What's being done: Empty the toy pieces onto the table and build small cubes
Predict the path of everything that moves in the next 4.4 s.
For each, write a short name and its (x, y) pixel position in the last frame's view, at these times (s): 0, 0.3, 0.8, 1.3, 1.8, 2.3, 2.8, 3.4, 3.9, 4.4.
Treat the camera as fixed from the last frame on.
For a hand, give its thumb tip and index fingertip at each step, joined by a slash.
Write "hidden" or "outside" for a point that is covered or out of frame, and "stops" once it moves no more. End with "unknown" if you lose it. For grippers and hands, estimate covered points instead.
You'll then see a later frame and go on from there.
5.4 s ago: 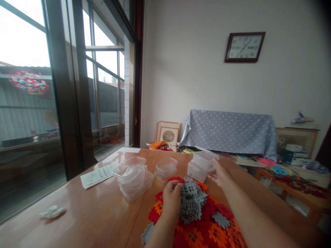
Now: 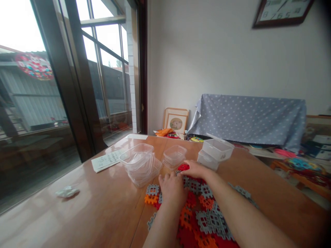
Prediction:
pile of red, orange and gray interlocking toy tiles: (200, 208) (201, 212) (206, 218) (208, 218) (202, 211) (200, 209) stops
left hand: (188, 189)/(182, 176) (186, 188)/(181, 180) (186, 184)/(182, 178) (200, 192)/(190, 177) (191, 187)/(187, 180) (194, 179)/(190, 179) (207, 189)/(193, 172) (198, 192)/(195, 181) (197, 192)/(193, 174) (188, 179)/(189, 169)

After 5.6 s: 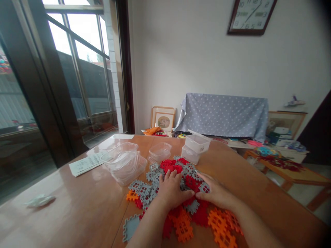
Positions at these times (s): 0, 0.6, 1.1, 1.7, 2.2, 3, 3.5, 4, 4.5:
left hand: (194, 194)/(183, 176) (188, 185)/(182, 176) (187, 176)/(181, 168) (196, 194)/(188, 177) (193, 190)/(187, 178) stops
right hand: (199, 194)/(198, 174) (200, 176)/(202, 169) (194, 166)/(192, 159) (216, 230)/(212, 195) (208, 202)/(208, 190) (197, 176)/(198, 174) (204, 172)/(200, 170) (208, 224)/(205, 192) (213, 210)/(203, 191)

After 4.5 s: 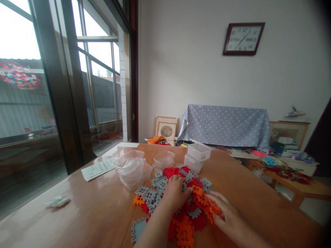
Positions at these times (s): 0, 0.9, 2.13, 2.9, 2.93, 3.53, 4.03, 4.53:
pile of red, orange and gray interlocking toy tiles: (179, 200) (180, 199) (183, 197) (186, 201) (186, 201) (187, 198) (190, 196) (195, 196)
left hand: (191, 190)/(186, 182) (186, 176)/(186, 177) (167, 165)/(168, 168) (151, 191)/(148, 194) (152, 192)/(147, 193) (154, 180)/(153, 183) (155, 180)/(155, 182) (163, 173)/(166, 176)
right hand: (216, 215)/(206, 197) (203, 179)/(202, 170) (197, 190)/(191, 186) outside/(168, 205) outside/(168, 205) (174, 236)/(169, 200) (174, 228)/(171, 199) (182, 201)/(178, 186)

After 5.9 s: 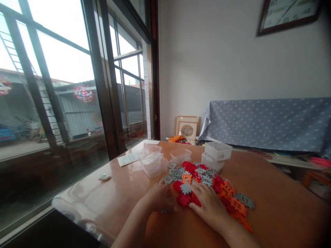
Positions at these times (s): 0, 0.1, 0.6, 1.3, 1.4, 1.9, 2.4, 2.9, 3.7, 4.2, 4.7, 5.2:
right hand: (194, 204)/(188, 187) (195, 200)/(189, 185) (209, 182)/(212, 173) (194, 197)/(199, 178) (195, 197)/(199, 179) (196, 196)/(199, 180) (197, 194)/(198, 180) stops

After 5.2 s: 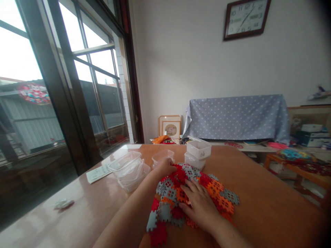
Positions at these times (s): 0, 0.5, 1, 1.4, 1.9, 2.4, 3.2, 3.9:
pile of red, orange and gray interlocking toy tiles: (188, 194) (182, 198) (184, 197) (181, 197) (183, 199) (179, 198) (177, 196) (177, 197)
left hand: (174, 170)/(173, 170) (160, 178)/(161, 179) (179, 209)/(172, 178) (168, 187)/(167, 179) (170, 180)/(164, 172) (197, 239)/(197, 195) (171, 188)/(171, 190) (176, 191)/(170, 176)
right hand: (182, 204)/(181, 187) (186, 199)/(185, 184) (195, 186)/(204, 175) (191, 186)/(191, 175) (212, 175)/(213, 170) unknown

